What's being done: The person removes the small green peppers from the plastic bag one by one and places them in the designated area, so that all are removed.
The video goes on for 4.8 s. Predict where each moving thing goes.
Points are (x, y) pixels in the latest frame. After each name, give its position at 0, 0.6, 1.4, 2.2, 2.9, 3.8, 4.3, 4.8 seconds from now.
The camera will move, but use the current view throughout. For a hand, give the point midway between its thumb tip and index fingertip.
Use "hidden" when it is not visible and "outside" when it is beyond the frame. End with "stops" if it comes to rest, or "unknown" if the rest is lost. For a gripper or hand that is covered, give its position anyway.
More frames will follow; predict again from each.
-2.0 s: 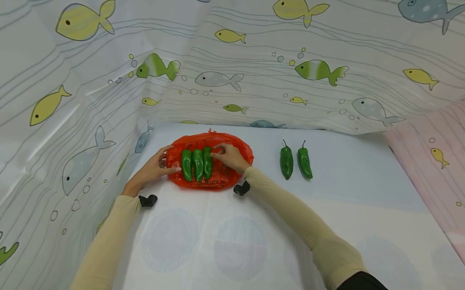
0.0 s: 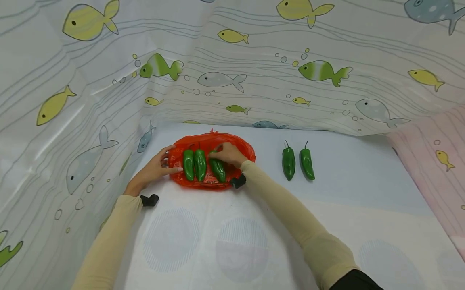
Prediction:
small green pepper: (217, 168) (215, 166) (218, 164) (228, 161) (238, 160) (248, 159) (257, 157) (268, 158)
right hand: (207, 154) (206, 150) (209, 148) (219, 144) (230, 141) (242, 140) (251, 140) (262, 140)

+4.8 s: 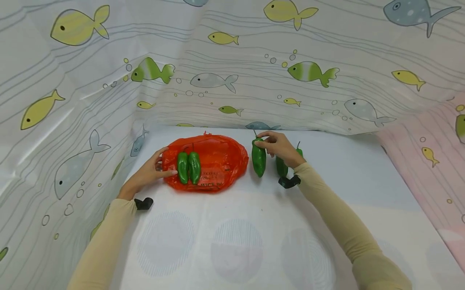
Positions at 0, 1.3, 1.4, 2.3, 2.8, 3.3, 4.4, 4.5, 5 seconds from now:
small green pepper: (259, 158) (285, 158) (286, 157) (307, 159) (313, 162) stops
right hand: (253, 141) (281, 140) (283, 140) (304, 141) (309, 145) (310, 147) (308, 150) (308, 150) (313, 143)

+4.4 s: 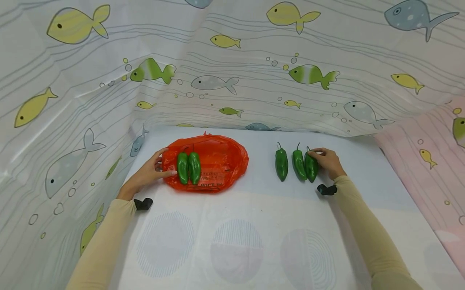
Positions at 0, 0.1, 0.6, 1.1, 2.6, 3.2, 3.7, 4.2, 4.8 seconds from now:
right hand: (308, 151) (308, 151) (313, 145) (298, 141) (246, 142) (230, 146) (220, 150) (210, 153) (200, 156)

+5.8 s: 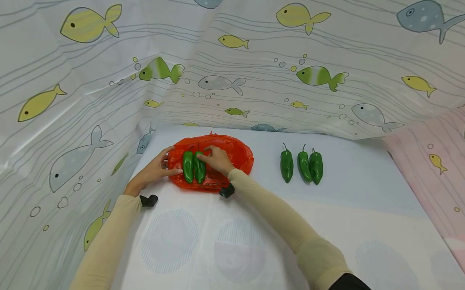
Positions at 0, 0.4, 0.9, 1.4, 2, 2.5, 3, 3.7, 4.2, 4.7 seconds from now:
small green pepper: (200, 168) (200, 168) (200, 170) (202, 171) (200, 172) (204, 170) (206, 168) (210, 165) (219, 161) (227, 162)
right hand: (196, 153) (195, 155) (194, 158) (196, 162) (195, 157) (198, 155) (199, 151) (204, 147) (213, 143) (220, 143)

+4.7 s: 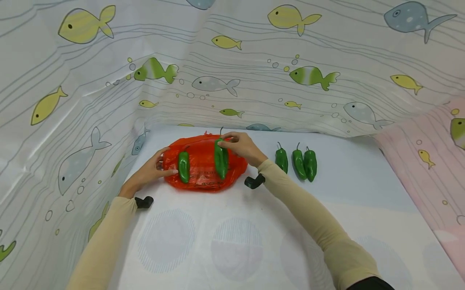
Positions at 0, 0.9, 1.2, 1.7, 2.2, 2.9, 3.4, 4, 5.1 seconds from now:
small green pepper: (222, 160) (241, 160) (252, 158) (267, 155) (283, 156) (305, 158) (317, 160) (324, 163) (325, 166)
right hand: (215, 142) (235, 141) (246, 140) (261, 137) (278, 138) (301, 140) (314, 143) (322, 147) (322, 151)

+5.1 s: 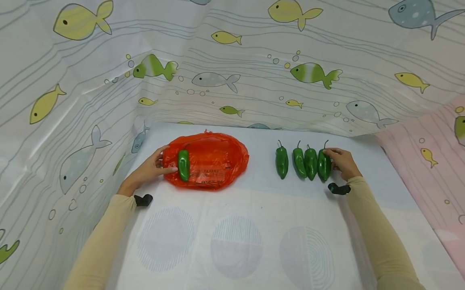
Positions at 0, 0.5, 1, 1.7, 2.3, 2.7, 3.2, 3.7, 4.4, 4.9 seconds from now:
right hand: (323, 150) (324, 151) (325, 149) (312, 140) (291, 136) (277, 138) (257, 139) (237, 141) (207, 153) (193, 156)

